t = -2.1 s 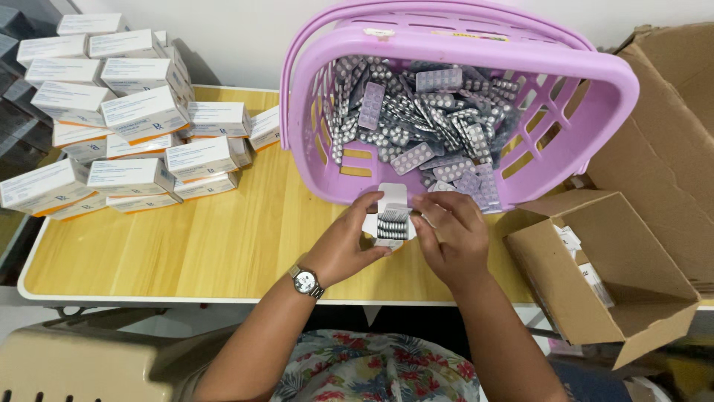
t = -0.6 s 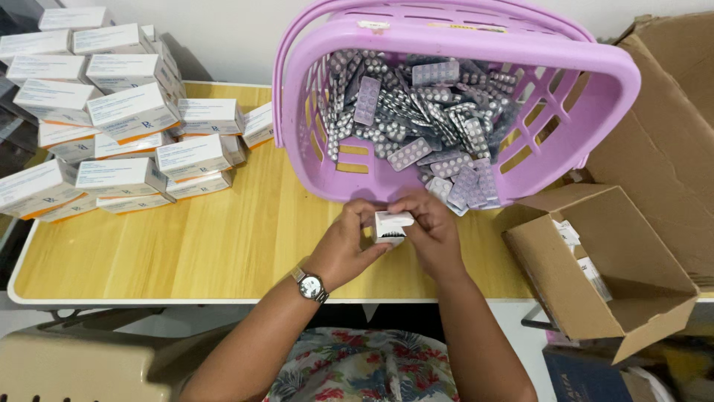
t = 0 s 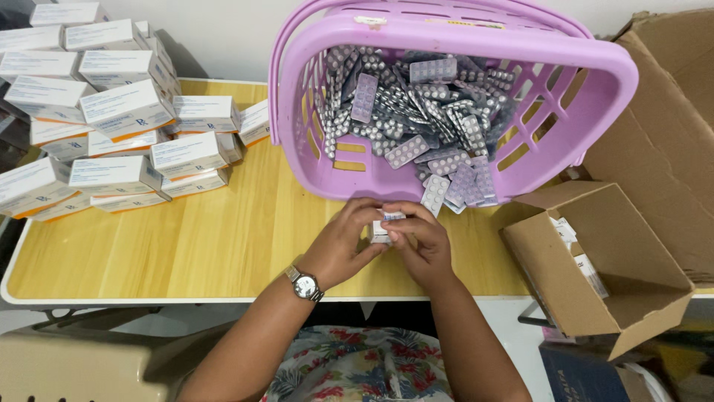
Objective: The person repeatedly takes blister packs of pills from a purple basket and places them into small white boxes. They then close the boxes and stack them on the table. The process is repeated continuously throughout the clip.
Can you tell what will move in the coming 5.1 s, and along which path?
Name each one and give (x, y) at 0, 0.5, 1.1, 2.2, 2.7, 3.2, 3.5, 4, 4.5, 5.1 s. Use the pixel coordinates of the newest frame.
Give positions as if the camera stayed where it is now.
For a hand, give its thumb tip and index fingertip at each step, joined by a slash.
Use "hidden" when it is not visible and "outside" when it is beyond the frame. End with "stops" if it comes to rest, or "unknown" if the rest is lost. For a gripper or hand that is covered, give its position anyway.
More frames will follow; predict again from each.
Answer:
small white medicine box: (386, 228) (391, 227) (366, 227) (84, 173) (94, 153) stops
small white medicine box: hidden hidden hidden hidden hidden hidden hidden (706, 127) (693, 123) outside
left hand: (385, 250)/(384, 213) (380, 246)/(374, 225) (359, 247)/(360, 225) (86, 205)/(67, 174) (354, 257)/(351, 252) (602, 291)/(616, 275) outside (702, 186)/outside (710, 185)/outside (706, 179)/outside
right hand: (389, 234)/(384, 227) (387, 244)/(407, 228) (370, 244)/(373, 228) (344, 271)/(340, 258) (368, 267)/(370, 254) outside outside (708, 199)/(680, 153) (712, 146)/(705, 103) outside

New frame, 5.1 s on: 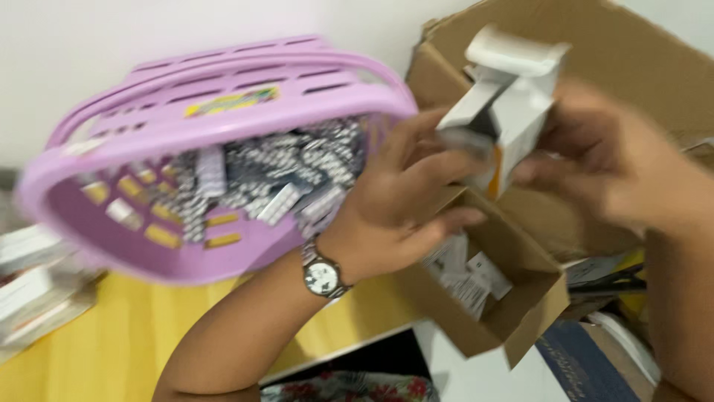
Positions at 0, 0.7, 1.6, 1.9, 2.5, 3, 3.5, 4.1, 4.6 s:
small white medicine box: (502, 112) (220, 300) (199, 292) (194, 311) (155, 295) (177, 292) stops
bunch of pill blister packs: hidden hidden hidden hidden hidden hidden (265, 182) (269, 197) (250, 191)
left hand: (459, 222)/(464, 163) (217, 329)/(199, 307) (206, 322)/(162, 281) (209, 328)/(171, 299) (174, 313)/(132, 285) (179, 358)/(59, 354) (280, 219)/(257, 197) (259, 223)/(243, 194) (258, 211)/(236, 185)
right hand: (515, 174)/(493, 107) (206, 331)/(205, 298) (230, 308)/(196, 275) (217, 332)/(192, 287) (218, 325)/(197, 299) (272, 205)/(249, 160) (275, 178)/(281, 158) (287, 186)/(288, 169) (269, 206)/(257, 203)

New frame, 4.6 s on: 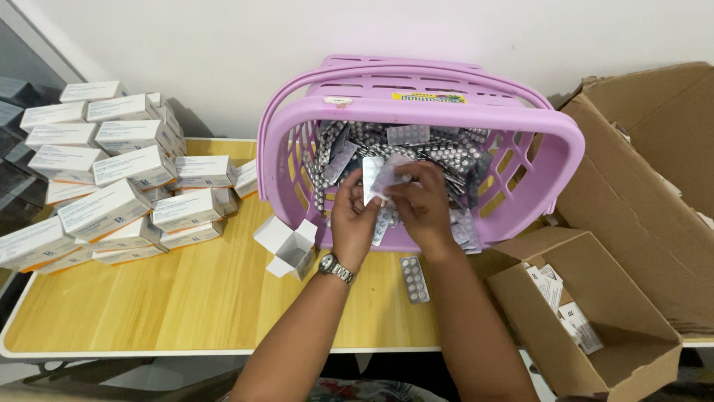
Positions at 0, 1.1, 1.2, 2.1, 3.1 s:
bunch of pill blister packs: (380, 179) (394, 176) (395, 176) (391, 188) (368, 185)
left hand: (378, 199)/(365, 171) (378, 213)/(391, 182) (376, 211)/(387, 180) (368, 196)/(365, 179) (360, 199)/(348, 173)
right hand: (396, 195)/(391, 189) (408, 186)/(421, 182) (407, 185)/(420, 177) (403, 182)/(411, 166) (378, 202)/(392, 183)

